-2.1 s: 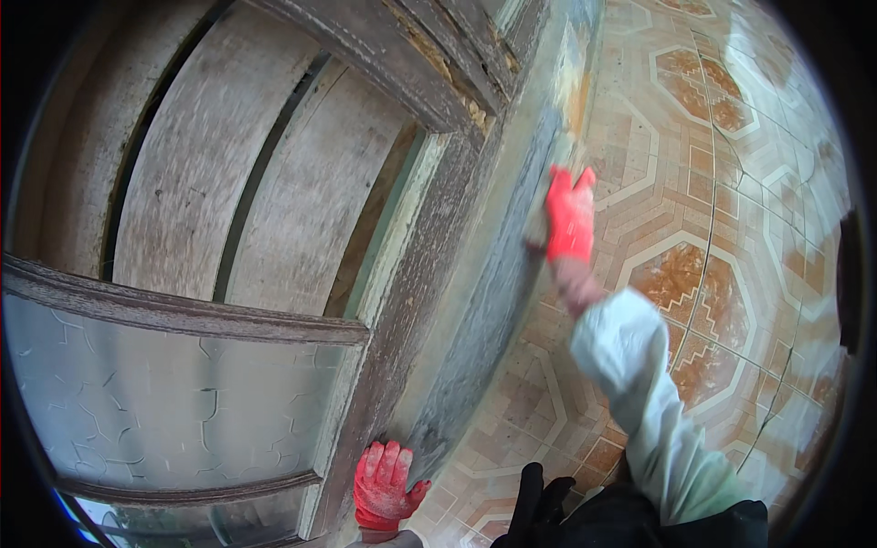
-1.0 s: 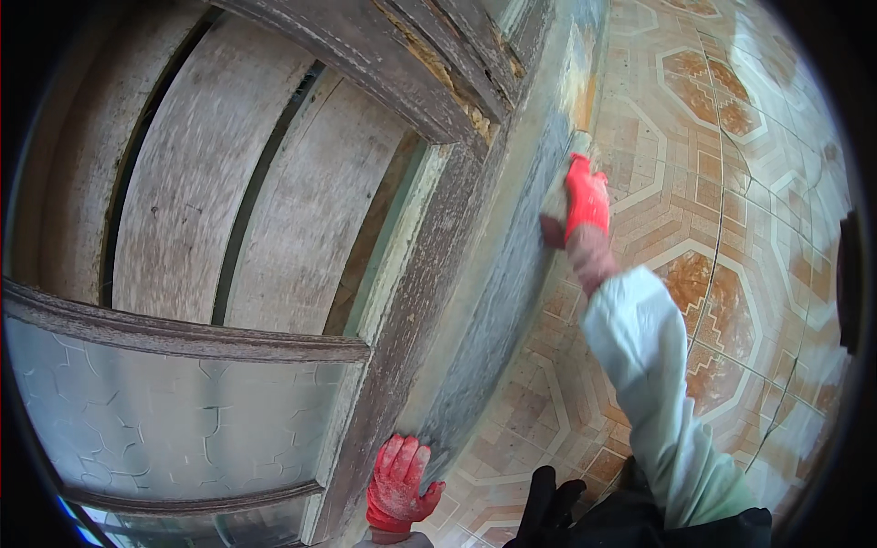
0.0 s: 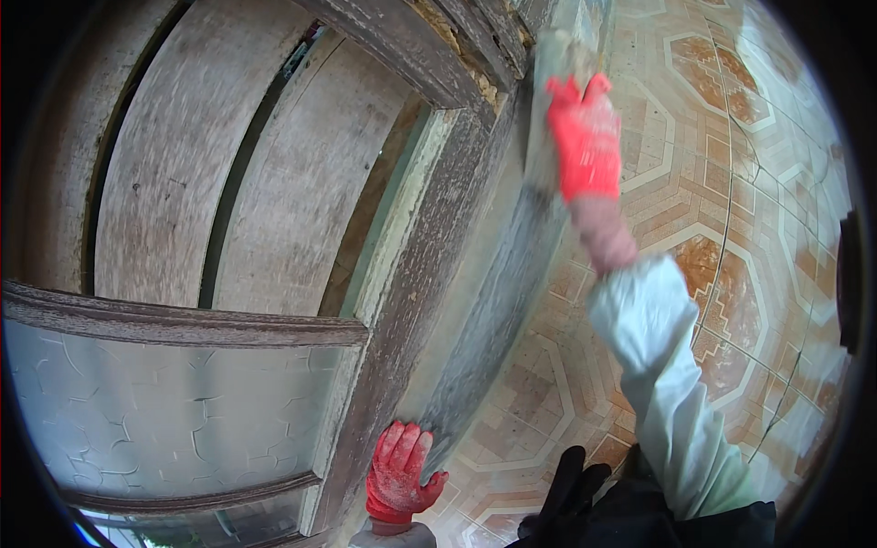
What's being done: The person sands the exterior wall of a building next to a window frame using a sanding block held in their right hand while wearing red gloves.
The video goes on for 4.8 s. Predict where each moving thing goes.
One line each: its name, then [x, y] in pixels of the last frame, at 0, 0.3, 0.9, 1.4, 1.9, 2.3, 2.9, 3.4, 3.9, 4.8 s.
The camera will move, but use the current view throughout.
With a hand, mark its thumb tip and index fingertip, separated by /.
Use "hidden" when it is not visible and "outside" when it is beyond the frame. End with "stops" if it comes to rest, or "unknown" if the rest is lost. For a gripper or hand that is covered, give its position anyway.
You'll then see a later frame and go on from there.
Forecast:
wooden sanding block with sandpaper: [559, 110] [534, 214] [549, 217] [550, 184] [582, 159] [575, 178] [575, 179] [526, 275] [502, 310] [487, 388]
left hand: [437, 475]/[428, 439] [441, 470]/[427, 436] [447, 469]/[431, 435] [449, 470]/[439, 434] [448, 470]/[435, 436] [444, 474]/[432, 438] [448, 475]/[440, 436] [446, 510]/[419, 486] outside/[394, 525] [433, 539]/[410, 508]
right hand: [542, 116]/[583, 97] [533, 190]/[584, 156] [537, 199]/[588, 165] [578, 168]/[614, 152] [591, 141]/[605, 140] [569, 175]/[590, 165] [572, 170]/[605, 163] [504, 295]/[560, 231] [483, 335]/[532, 270] [495, 372]/[509, 367]

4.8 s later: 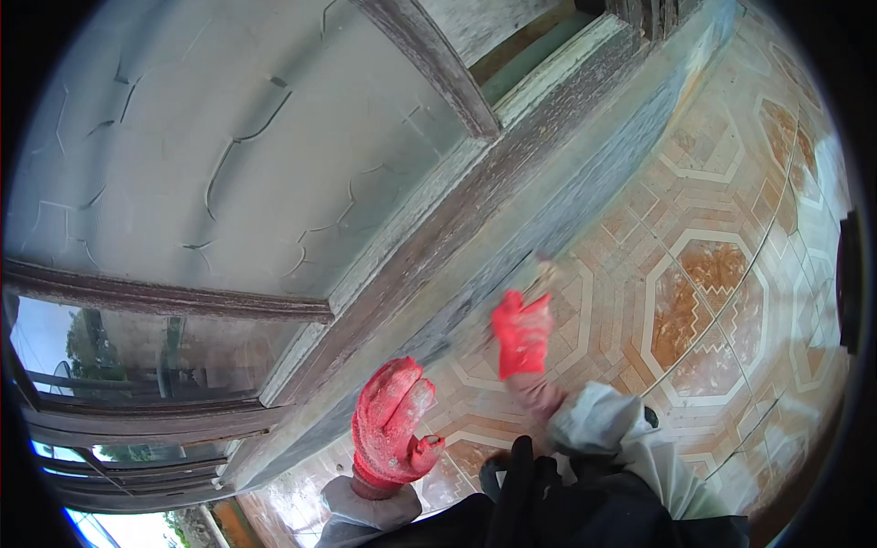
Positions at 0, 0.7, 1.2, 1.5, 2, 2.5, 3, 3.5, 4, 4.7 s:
wooden sanding block with sandpaper: [514, 295] [572, 255] [566, 253] [605, 194] [672, 145] [675, 134] [643, 153] [642, 146] [623, 161] [683, 102]
left hand: [441, 437]/[426, 390] [441, 430]/[428, 396] [481, 381]/[490, 343] [487, 320]/[509, 284] [514, 283]/[540, 248] unknown
right hand: [530, 279]/[541, 282] [576, 232]/[578, 240] [573, 227]/[591, 226] [604, 178]/[634, 190] [686, 124]/[690, 149] [686, 119]/[692, 135] [662, 138]/[682, 147] [625, 138]/[684, 129] [607, 167]/[674, 144] [680, 85]/[710, 100]

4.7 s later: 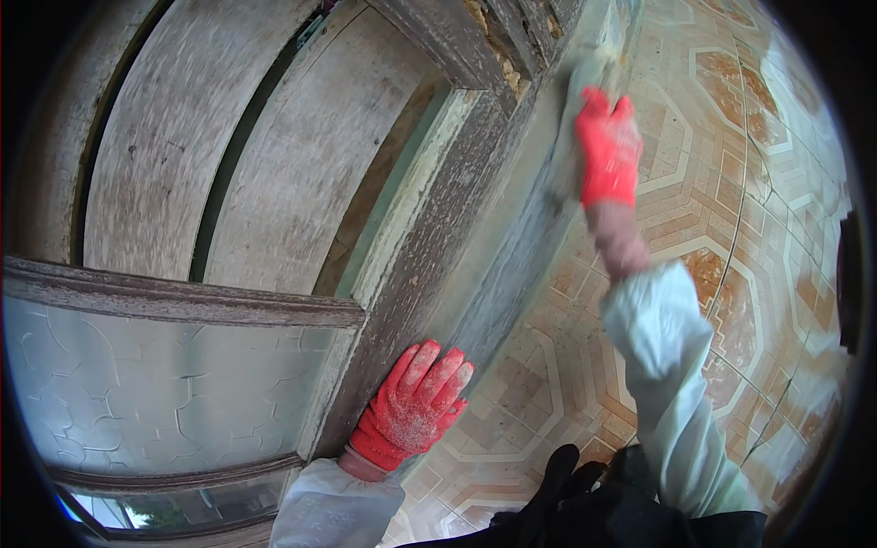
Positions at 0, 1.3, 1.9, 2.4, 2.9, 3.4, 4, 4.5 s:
wooden sanding block with sandpaper: [581, 126] [521, 250] [528, 259] [544, 253] [549, 258] [528, 262] [568, 174] [446, 395]
left hand: [458, 404]/[462, 367] [416, 473]/[395, 447] [420, 461]/[402, 436] [419, 460]/[406, 434] [418, 458]/[403, 429] [416, 461]/[399, 433] [430, 466]/[422, 430] [418, 470]/[415, 435]
right hand: [570, 110]/[614, 104] [480, 265]/[551, 216] [531, 246]/[549, 241] [560, 229]/[556, 236] [558, 231]/[551, 243] [535, 240]/[559, 231] [538, 176]/[579, 152] [443, 393]/[478, 376]

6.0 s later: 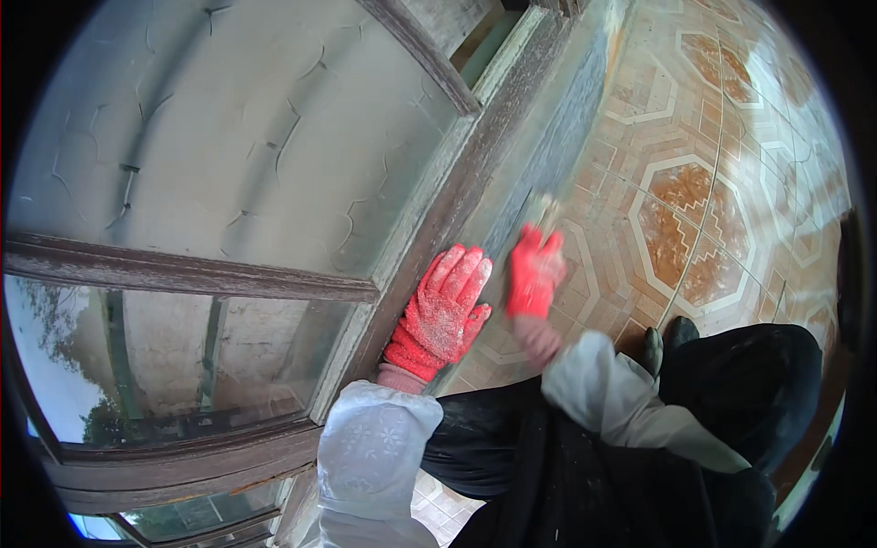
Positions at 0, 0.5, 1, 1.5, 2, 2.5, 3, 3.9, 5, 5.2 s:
wooden sanding block with sandpaper: [528, 244] [556, 189] [572, 156] [547, 187] [527, 221] [514, 205] [499, 223] [585, 74] [607, 60] [564, 132]
left hand: [481, 312]/[484, 263] [479, 329]/[483, 284] [472, 331]/[471, 291] [474, 315]/[475, 270] [472, 322]/[472, 275] [477, 321]/[468, 271] [475, 331]/[455, 286] [477, 334]/[457, 290] [477, 345]/[465, 302] [474, 345]/[460, 303]
right hand: [525, 233]/[537, 244] [556, 182]/[570, 190] [575, 149]/[583, 164] [556, 172]/[564, 188] [534, 202]/[551, 209] [502, 207]/[545, 193] [482, 240]/[545, 191] [582, 56]/[598, 73] [606, 39]/[610, 59] [557, 122]/[582, 122]

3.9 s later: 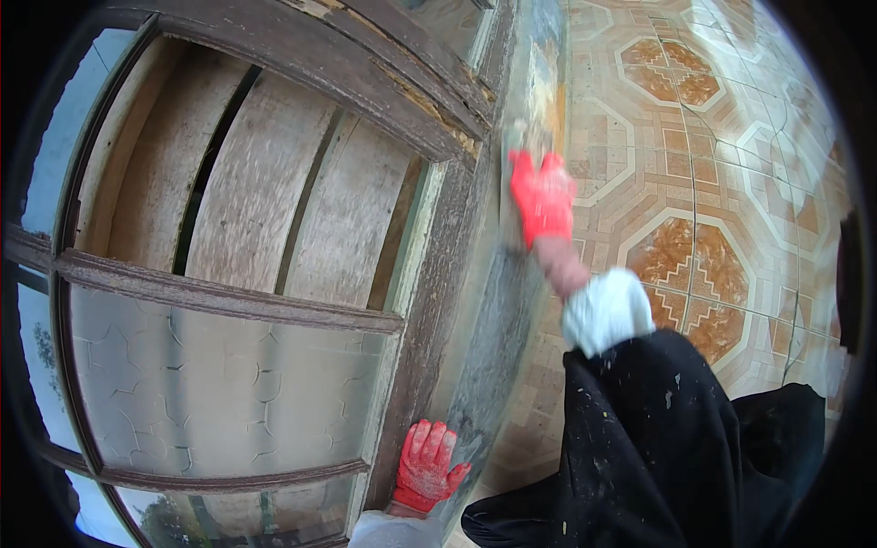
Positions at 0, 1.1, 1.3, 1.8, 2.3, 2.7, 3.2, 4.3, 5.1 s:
wooden sanding block with sandpaper: [525, 185] [547, 149] [517, 261] [542, 216] [562, 188] [546, 234] [514, 232] [500, 259] [545, 136]
right hand: [514, 169]/[540, 174] [538, 128]/[552, 144] [507, 255]/[535, 240] [538, 200]/[554, 208] [571, 163]/[569, 177] [549, 209]/[567, 208] [514, 236]/[546, 206] [495, 254]/[525, 227] [534, 112]/[548, 121]

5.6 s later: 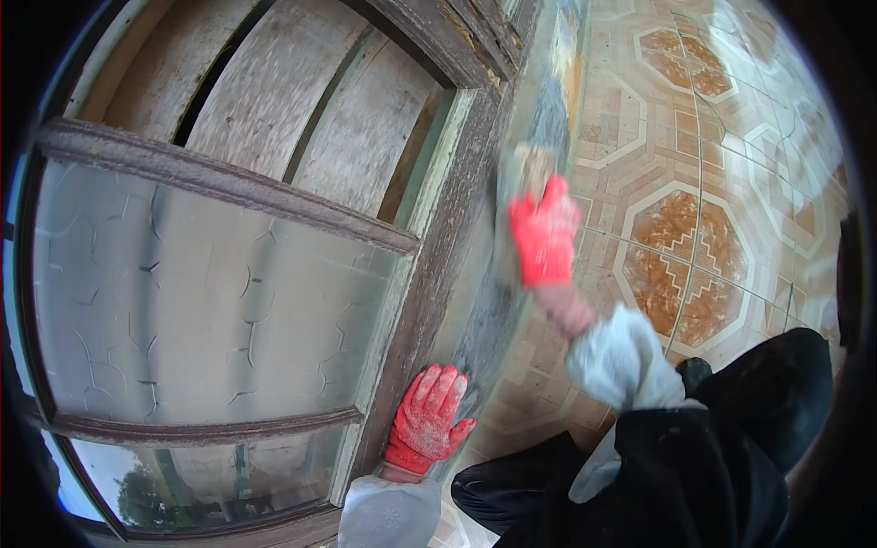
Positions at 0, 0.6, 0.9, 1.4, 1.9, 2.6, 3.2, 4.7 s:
wooden sanding block with sandpaper: [526, 210] [549, 185] [500, 290] [536, 252] [552, 197] [512, 356] [500, 375] [535, 221]
left hand: [474, 421]/[461, 378] [461, 443]/[462, 409] [465, 439]/[463, 408] unknown
right hand: [520, 201]/[547, 186] [509, 205]/[540, 193] [491, 289]/[530, 244] [530, 244]/[548, 234] [564, 176]/[570, 187] [505, 342]/[539, 320] [496, 364]/[530, 332] [525, 208]/[558, 202]

